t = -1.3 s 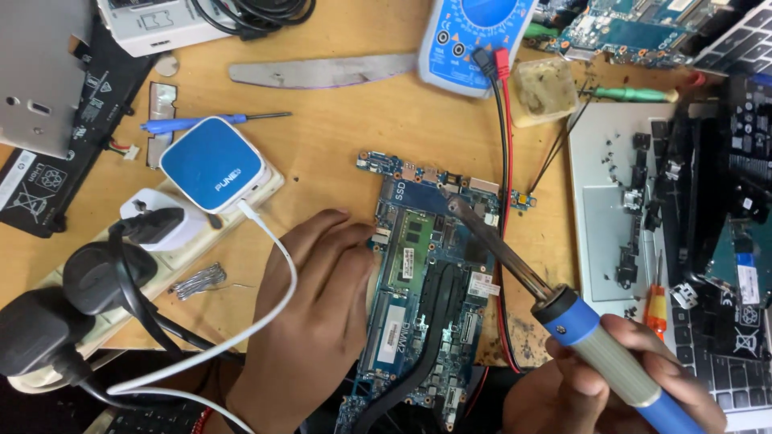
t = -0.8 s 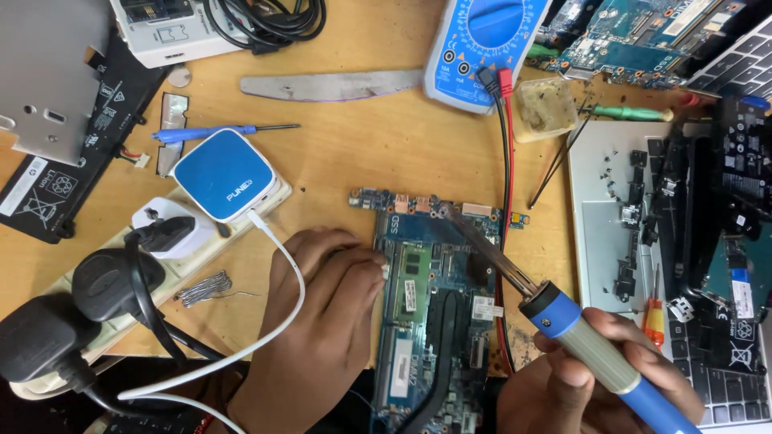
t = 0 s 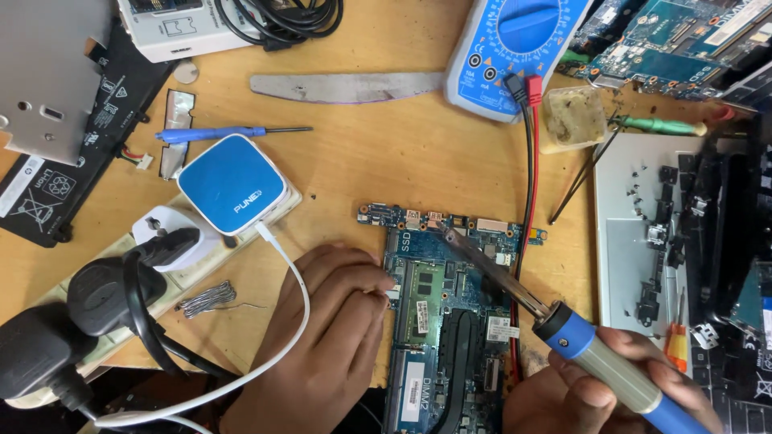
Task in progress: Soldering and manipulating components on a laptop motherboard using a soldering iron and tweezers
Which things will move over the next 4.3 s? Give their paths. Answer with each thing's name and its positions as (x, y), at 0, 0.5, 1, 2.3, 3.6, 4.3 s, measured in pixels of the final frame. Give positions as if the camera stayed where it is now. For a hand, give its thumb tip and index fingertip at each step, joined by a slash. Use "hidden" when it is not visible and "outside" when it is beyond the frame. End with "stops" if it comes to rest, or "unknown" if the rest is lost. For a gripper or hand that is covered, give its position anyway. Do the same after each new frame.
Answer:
blue and grey soldering iron: (572, 336) (565, 341) (569, 355) (555, 350) (551, 352) (546, 353)
blue laptop motherboard with green RAM: (446, 319) (442, 312) (435, 314) (427, 314) stops
left hand: (387, 302)/(381, 309) (384, 296)/(377, 314) (374, 290)/(383, 284) (356, 284)/(377, 276) (349, 284)/(371, 273) (350, 282)/(373, 271)
right hand: (597, 373)/(595, 382) (669, 375)/(618, 343) (675, 382)/(643, 367) (641, 404)/(664, 350) (665, 349)/(588, 339) (665, 347)/(575, 341)

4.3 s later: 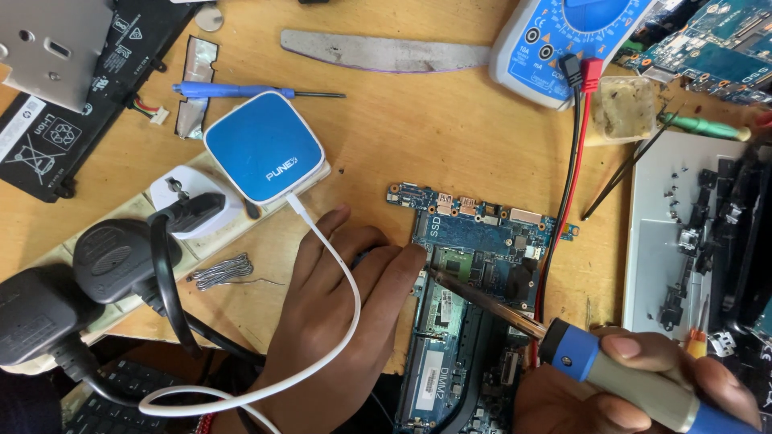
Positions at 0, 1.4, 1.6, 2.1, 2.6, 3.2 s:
blue and grey soldering iron: (579, 352) (596, 362) (613, 361) (618, 335) (597, 350) (584, 342)
right hand: (708, 356)/(615, 343) (623, 355)/(635, 366) (684, 366)/(736, 412) (641, 396)/(656, 346) (658, 384)/(719, 374) (640, 367)/(703, 347)

